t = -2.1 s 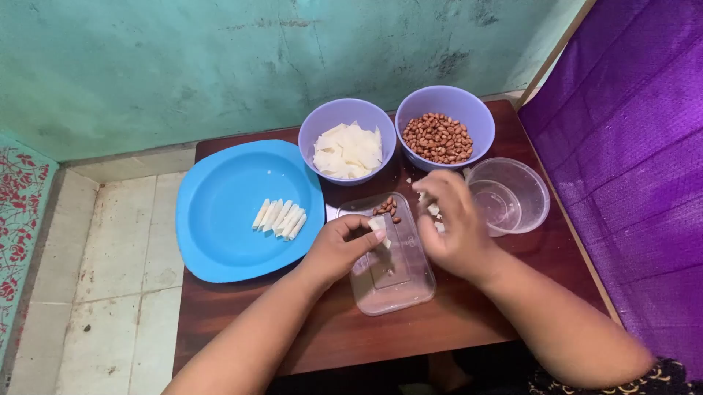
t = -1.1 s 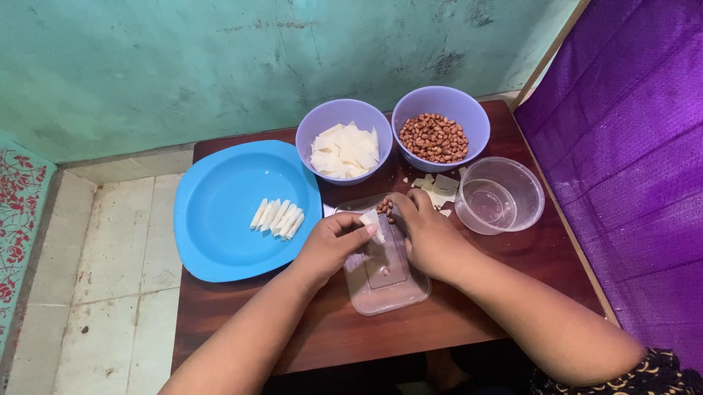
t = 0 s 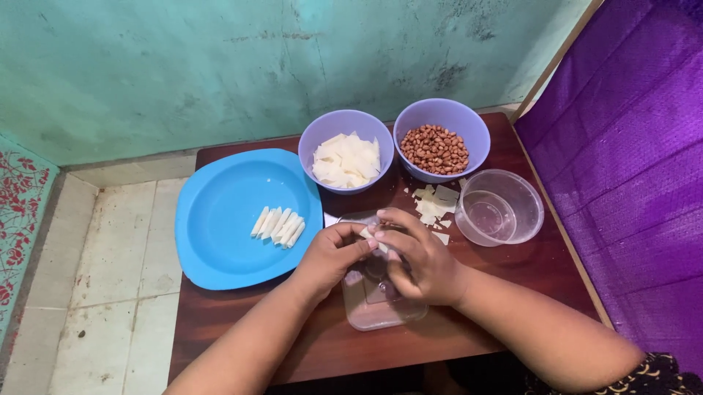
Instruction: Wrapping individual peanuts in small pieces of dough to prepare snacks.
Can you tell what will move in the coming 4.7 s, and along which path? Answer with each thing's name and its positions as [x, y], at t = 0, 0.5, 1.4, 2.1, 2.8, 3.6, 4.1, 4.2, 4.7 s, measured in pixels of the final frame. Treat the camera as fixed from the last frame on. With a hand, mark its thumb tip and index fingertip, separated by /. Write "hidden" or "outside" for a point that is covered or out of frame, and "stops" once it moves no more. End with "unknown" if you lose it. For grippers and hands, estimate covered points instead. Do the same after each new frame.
small white dough wrapper: [372, 238] [369, 234] [380, 234] [376, 233] [294, 207] hidden hidden hidden hidden
left hand: [375, 244]/[375, 235] [371, 241]/[371, 235] [371, 247]/[372, 238] [371, 249]/[372, 236] [284, 220]/[285, 211] [268, 232]/[271, 231] [285, 205]/[285, 194] [302, 204]/[301, 194] [341, 222]/[344, 209]
right hand: [390, 256]/[375, 234] [377, 247]/[377, 217] [382, 243]/[379, 217] [380, 245]/[381, 209] [377, 252]/[374, 211] [372, 255]/[367, 218] [377, 242]/[371, 224] [379, 237]/[373, 225] [370, 170]/[367, 163]

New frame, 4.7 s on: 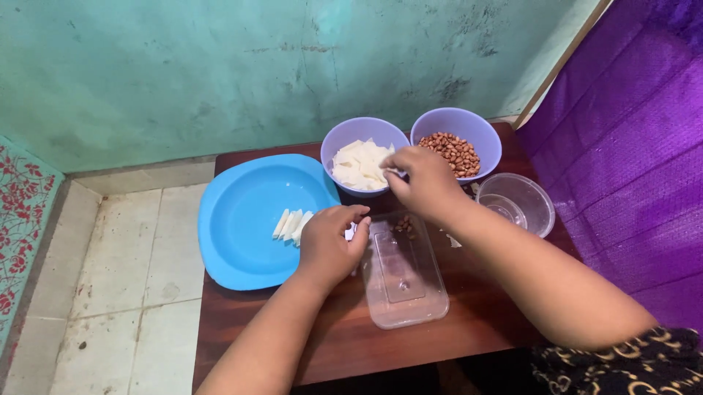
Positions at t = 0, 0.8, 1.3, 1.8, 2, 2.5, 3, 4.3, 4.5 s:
small white dough wrapper: hidden [376, 191] [392, 239] [389, 238] [391, 239] [392, 228] [390, 227] [380, 220] [384, 223]
left hand: [365, 223]/[367, 211] [376, 227]/[378, 224] [382, 246]/[387, 234] [384, 239]/[388, 225] [387, 247]/[388, 233] [384, 240]/[386, 237] [391, 243]/[385, 228] [381, 231]/[379, 223] [383, 233]/[382, 226]
right hand: [390, 174]/[388, 168] [393, 186]/[391, 183] [405, 238]/[401, 226] [401, 244]/[396, 234] [403, 248]/[396, 235] [407, 232]/[406, 239] [403, 240]/[401, 243] [409, 239]/[410, 234] [412, 229]/[412, 221]

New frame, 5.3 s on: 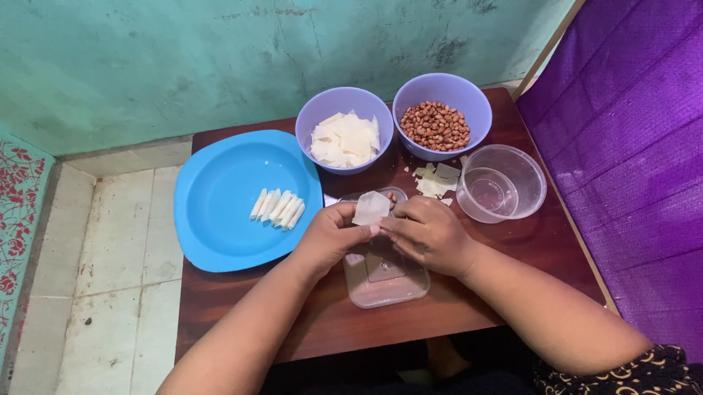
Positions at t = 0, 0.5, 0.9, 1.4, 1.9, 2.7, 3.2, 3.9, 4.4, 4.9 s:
small white dough wrapper: [371, 208] [372, 210] [373, 215] [371, 212] [374, 216] [378, 218] [380, 223] [372, 218] stops
left hand: [376, 231]/[375, 214] [375, 230]/[376, 221] [374, 229]/[377, 218] [374, 226]/[374, 219] [373, 227]/[376, 220] [371, 225]/[375, 223] [373, 235]/[376, 231] [379, 232]/[374, 203] [372, 227]/[368, 221] [389, 232]/[380, 202]
right hand: [386, 228]/[383, 223] [385, 228]/[384, 222] [383, 228]/[383, 223] [383, 228]/[382, 222] [384, 228]/[380, 226] [382, 228]/[390, 217] [382, 225]/[381, 193] [389, 223]/[389, 190] stops

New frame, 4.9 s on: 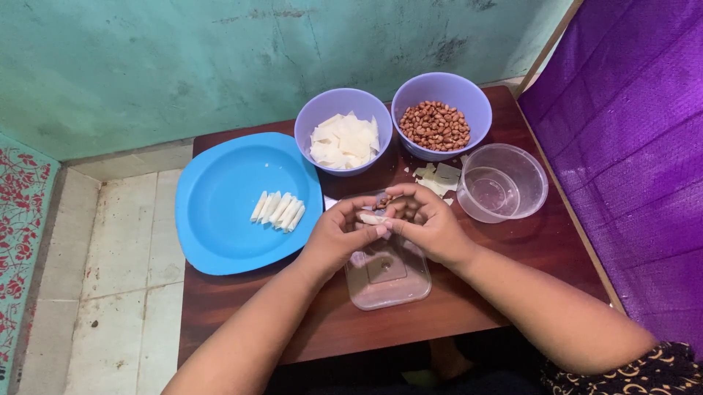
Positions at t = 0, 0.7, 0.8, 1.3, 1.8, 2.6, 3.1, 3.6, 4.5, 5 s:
left hand: [389, 233]/[380, 203] [377, 221]/[377, 215] [377, 220]/[376, 214] [371, 219]/[373, 212] [373, 220]/[373, 212] [378, 222]/[377, 215] [375, 221]/[376, 216] [375, 227]/[378, 221] stops
right hand: [388, 225]/[390, 187] [387, 223]/[392, 191] [396, 209]/[401, 185] [463, 169]/[476, 139] [460, 177]/[472, 156] [382, 239]/[382, 204] [383, 223]/[383, 216] [385, 227]/[387, 218] [386, 233]/[391, 232] [386, 228]/[388, 229]

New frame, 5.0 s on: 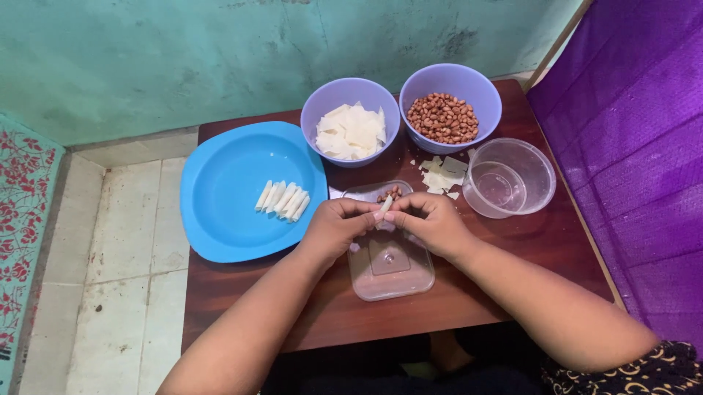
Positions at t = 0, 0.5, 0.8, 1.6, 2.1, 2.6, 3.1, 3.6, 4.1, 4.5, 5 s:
small white dough wrapper: [384, 207] [375, 204] [293, 177] hidden hidden hidden hidden hidden hidden hidden hidden
small white dough wrapper: hidden hidden hidden hidden hidden hidden hidden hidden [344, 132] [371, 194] [360, 204]
left hand: [378, 220]/[379, 211] [368, 215]/[369, 206] [288, 190]/[288, 181] [267, 202]/[270, 201] [261, 203]/[268, 202] [295, 178]/[294, 174] [353, 203]/[353, 199] [355, 208]/[356, 204] [350, 206]/[350, 200] [363, 221]/[351, 178] [343, 197]/[346, 184]
right hand: [389, 221]/[391, 222] [385, 229]/[381, 217] [384, 232]/[380, 219] [382, 232]/[378, 221] [381, 231]/[378, 220] [385, 220]/[382, 210] [384, 207]/[380, 199] [348, 150]/[341, 129] [363, 128]/[355, 124] [381, 195]/[381, 193] [382, 215]/[380, 205]

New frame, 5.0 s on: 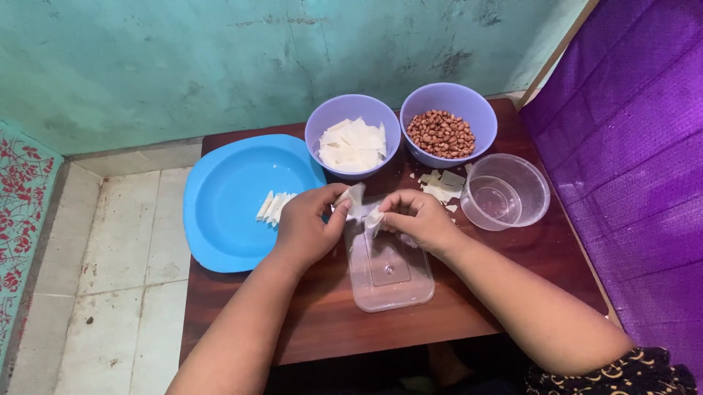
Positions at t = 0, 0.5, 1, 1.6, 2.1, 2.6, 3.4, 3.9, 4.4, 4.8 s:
small white dough wrapper: [362, 211] [364, 212] [371, 208] [372, 207] [373, 204] [377, 212] [370, 208] [365, 200] [373, 203] [374, 202]
brown peanut: hidden hidden hidden hidden hidden hidden [391, 203] [392, 203] [376, 221] [374, 220]
left hand: [346, 204]/[349, 192] [376, 225]/[366, 194] [381, 220]/[378, 217] [365, 207]/[363, 203] [362, 212]/[369, 200] [362, 211]/[366, 204] [365, 212]/[370, 205] [360, 199]/[359, 217] [369, 208]/[369, 224] [369, 207]/[372, 220]
right hand: [384, 223]/[382, 213] [378, 217]/[377, 190] [379, 230]/[378, 196] [385, 209]/[383, 203] [376, 224]/[369, 218] [384, 217]/[382, 187] [399, 210]/[400, 205] [399, 215]/[402, 213] [378, 222]/[379, 213] [380, 220]/[379, 213]

